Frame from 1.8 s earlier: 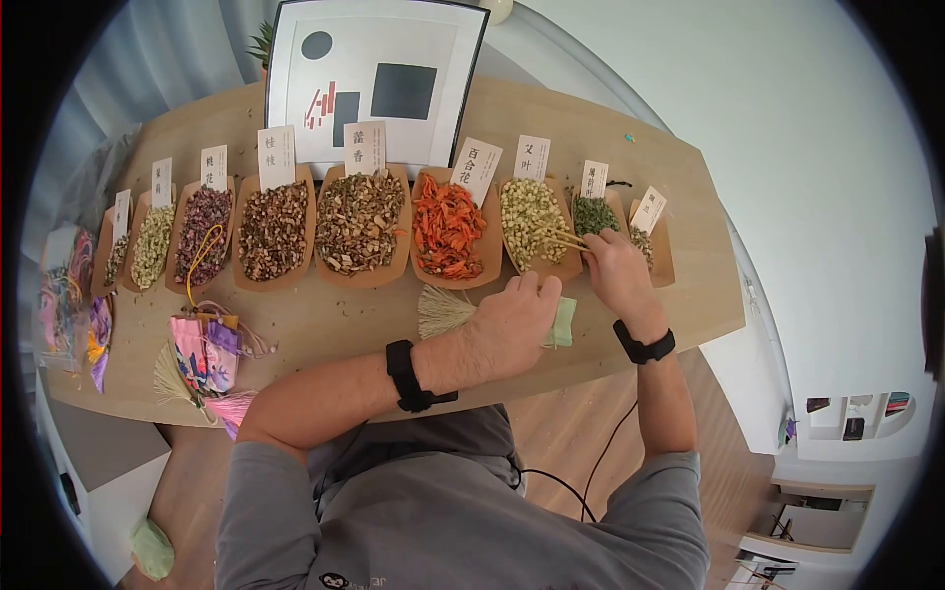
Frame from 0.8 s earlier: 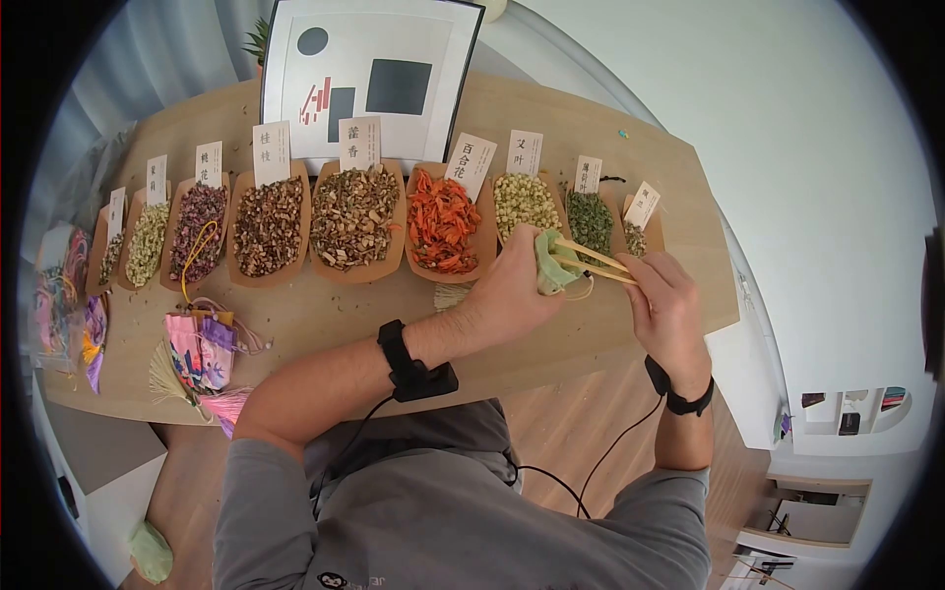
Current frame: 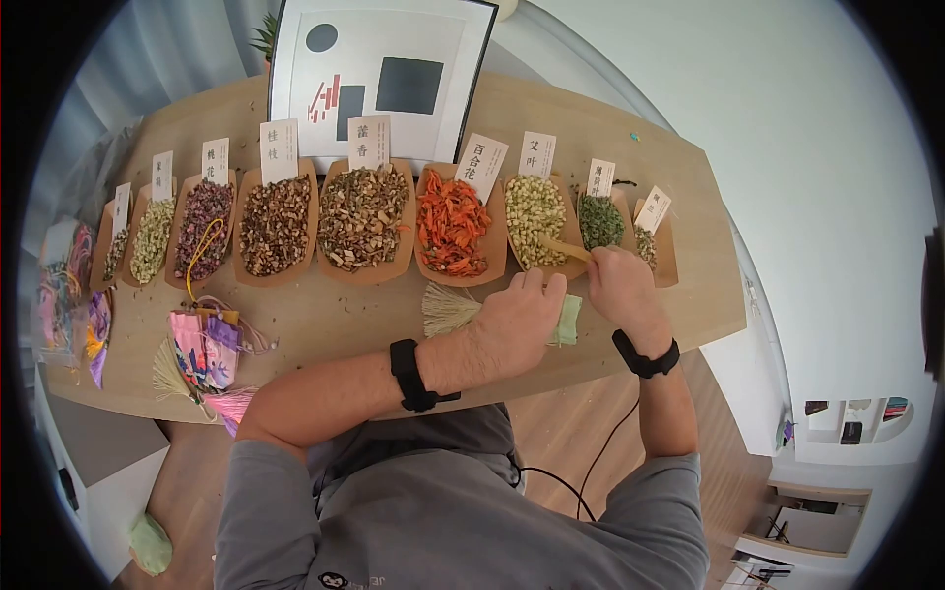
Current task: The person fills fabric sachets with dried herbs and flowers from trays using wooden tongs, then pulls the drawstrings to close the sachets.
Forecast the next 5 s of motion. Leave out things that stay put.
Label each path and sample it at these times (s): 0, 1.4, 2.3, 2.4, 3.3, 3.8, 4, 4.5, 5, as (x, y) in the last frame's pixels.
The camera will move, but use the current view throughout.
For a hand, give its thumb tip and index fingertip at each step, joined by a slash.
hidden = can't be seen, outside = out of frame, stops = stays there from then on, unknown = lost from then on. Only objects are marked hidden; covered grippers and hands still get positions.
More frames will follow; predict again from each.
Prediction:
green fabric sachet: (565, 320) (562, 267) (410, 299) (378, 298) (444, 346) (471, 338) (467, 335) (455, 329) (454, 339)
wooden tongs: (570, 251) (610, 276) (561, 241) (560, 246) (572, 263) stops
left hand: (542, 338)/(550, 287) (564, 294)/(550, 242) (468, 325)/(425, 239) (421, 315)/(377, 255) (443, 360)/(427, 311) (467, 361)/(458, 309) (464, 353)/(451, 299) (455, 348)/(440, 293) (459, 351)/(440, 296)
right hand: (589, 264)/(597, 268) (640, 302)/(638, 286) (577, 246)/(573, 236) (574, 249)/(569, 240) (545, 344)/(543, 335) (513, 354)/(504, 346) (542, 331)/(543, 324) (554, 331)/(554, 324) (492, 352)/(479, 347)

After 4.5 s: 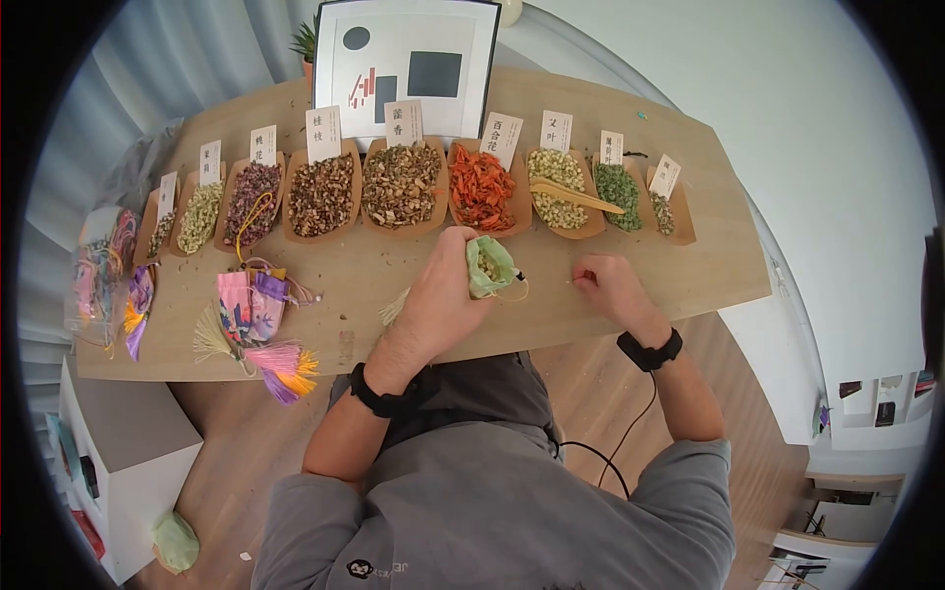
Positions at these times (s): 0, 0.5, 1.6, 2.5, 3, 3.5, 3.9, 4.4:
green fabric sachet: (489, 267) (488, 270) (394, 205) (389, 196) (372, 190) (379, 197) (309, 204) (332, 228)
left hand: (489, 286)/(474, 234) (493, 285)/(474, 229) (422, 241)/(410, 188) (393, 199)/(386, 167) (348, 183)/(365, 165) (297, 205)/(301, 203) (203, 224)/(207, 225) (255, 204)/(279, 205)
right hand: (581, 282)/(580, 275) (521, 265)/(510, 255) (422, 228)/(416, 206) (424, 195)/(414, 174) (411, 178)/(422, 169) (428, 168)/(455, 172) (445, 168)/(470, 172) (404, 225)/(394, 172)

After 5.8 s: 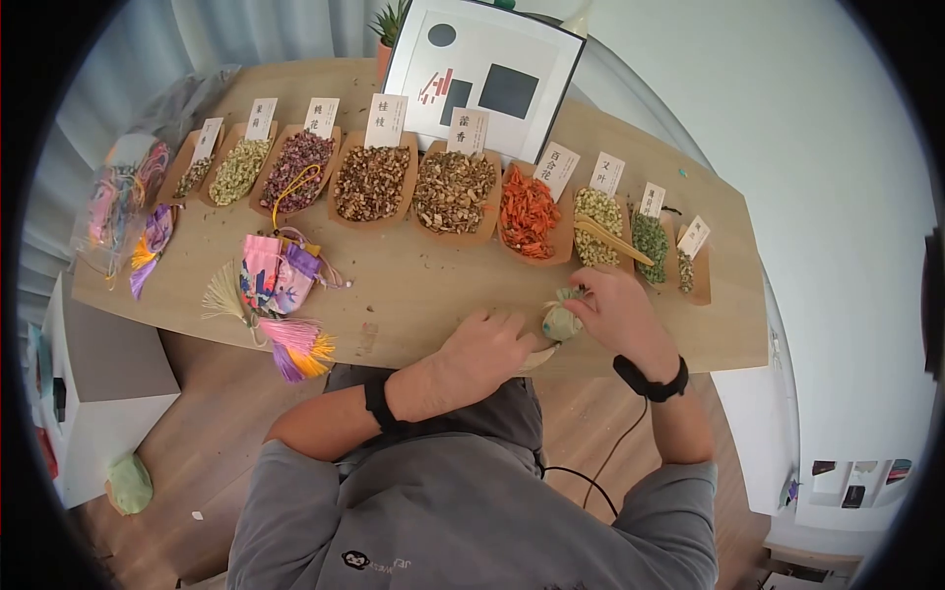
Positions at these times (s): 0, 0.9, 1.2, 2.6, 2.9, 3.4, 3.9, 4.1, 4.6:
green fabric sachet: (560, 319) (561, 304) (571, 296) stops
pink fabric sachet: (260, 267) (256, 264) (254, 256) (516, 235) (486, 231) (469, 255) (469, 283) (458, 273) (426, 279)
left hand: (505, 363)/(513, 350) (283, 270)/(265, 242) (271, 267)/(255, 250) (397, 280)/(415, 245) (394, 279)/(411, 263) (384, 284)/(404, 265) (381, 295)/(411, 276) (381, 309)/(415, 289) (388, 333)/(397, 247)
right hand: (568, 315)/(572, 295) (547, 350)/(565, 300) (567, 324)/(584, 272) (454, 279)/(456, 249) (445, 286)/(445, 266) (470, 281)/(461, 276) (469, 295)/(442, 284) (454, 292)/(442, 283) (458, 295)/(452, 286)

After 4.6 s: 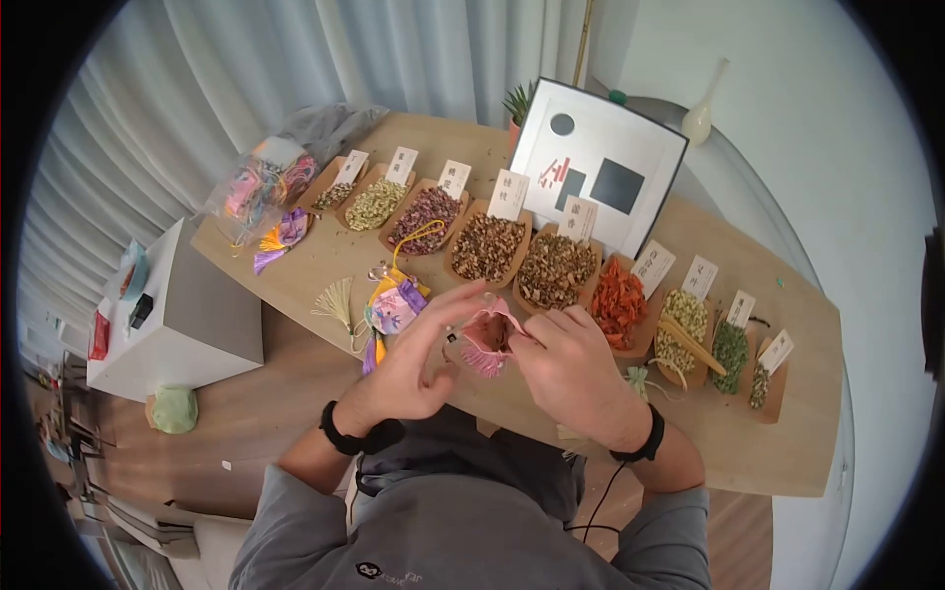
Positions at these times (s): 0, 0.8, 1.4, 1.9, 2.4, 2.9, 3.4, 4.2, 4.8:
wooden tongs: (691, 344) (691, 344) (691, 344) (691, 344) (691, 344) (691, 344) (673, 329) (703, 314) (613, 253)
pink fabric sachet: (487, 335) (485, 344) (484, 355) (489, 347) (478, 334) (482, 339) (506, 335) (469, 349) (452, 338)
left hand: (461, 374)/(485, 308) (503, 388)/(512, 329) (503, 393)/(511, 319) (507, 370)/(505, 310) (499, 361)/(494, 301) (495, 365)/(491, 306) (509, 360)/(506, 299) (488, 369)/(470, 302) (473, 357)/(449, 296)
right hand: (526, 360)/(523, 351) (517, 373)/(520, 362) (512, 380)/(508, 364) (591, 328)/(583, 304) (544, 366)/(546, 358) (557, 366)/(560, 355) (689, 328)/(691, 319) (710, 333)/(712, 327) (626, 276)/(626, 253)

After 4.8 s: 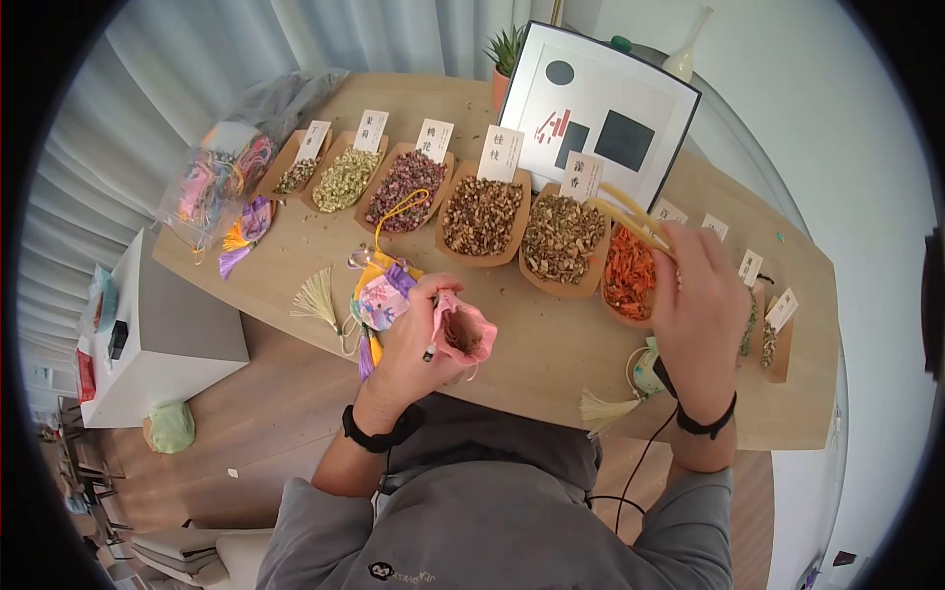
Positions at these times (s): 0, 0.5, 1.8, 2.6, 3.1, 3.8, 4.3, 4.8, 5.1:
wooden tongs: (635, 220) (602, 253) (595, 252) (596, 249) (607, 253) (567, 277) (583, 258) (575, 240) (578, 243)
pink fabric sachet: (461, 332) (499, 309) (516, 295) stops
left hand: (486, 350)/(452, 284) (506, 335)/(481, 279) (526, 327)/(502, 266) (523, 328)/(502, 268) (525, 327)/(503, 269) (528, 326)/(507, 265) (525, 328)/(505, 272) stops
right hand: (667, 256)/(668, 230) (632, 262)/(633, 259) (629, 259)/(630, 258) (625, 265)/(624, 256) (637, 266)/(637, 265) (603, 282)/(606, 280) (617, 267)/(616, 265) (605, 255)/(606, 254) (609, 254)/(607, 254)

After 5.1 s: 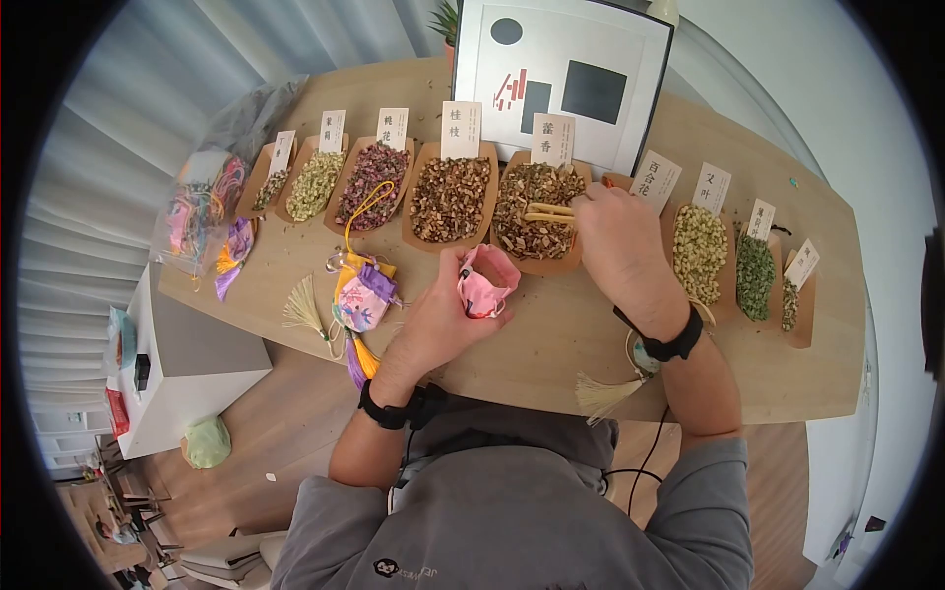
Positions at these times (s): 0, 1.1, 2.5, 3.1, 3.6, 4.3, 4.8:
wooden tongs: (554, 214) (557, 218) (571, 216) (581, 222) (561, 225) (524, 269) (558, 218)
right hand: (588, 222)/(587, 222) (594, 229)/(592, 224) (605, 225)/(605, 220) (611, 232)/(611, 229) (597, 235)/(595, 234) (568, 273)/(567, 265) (594, 230)/(591, 227)

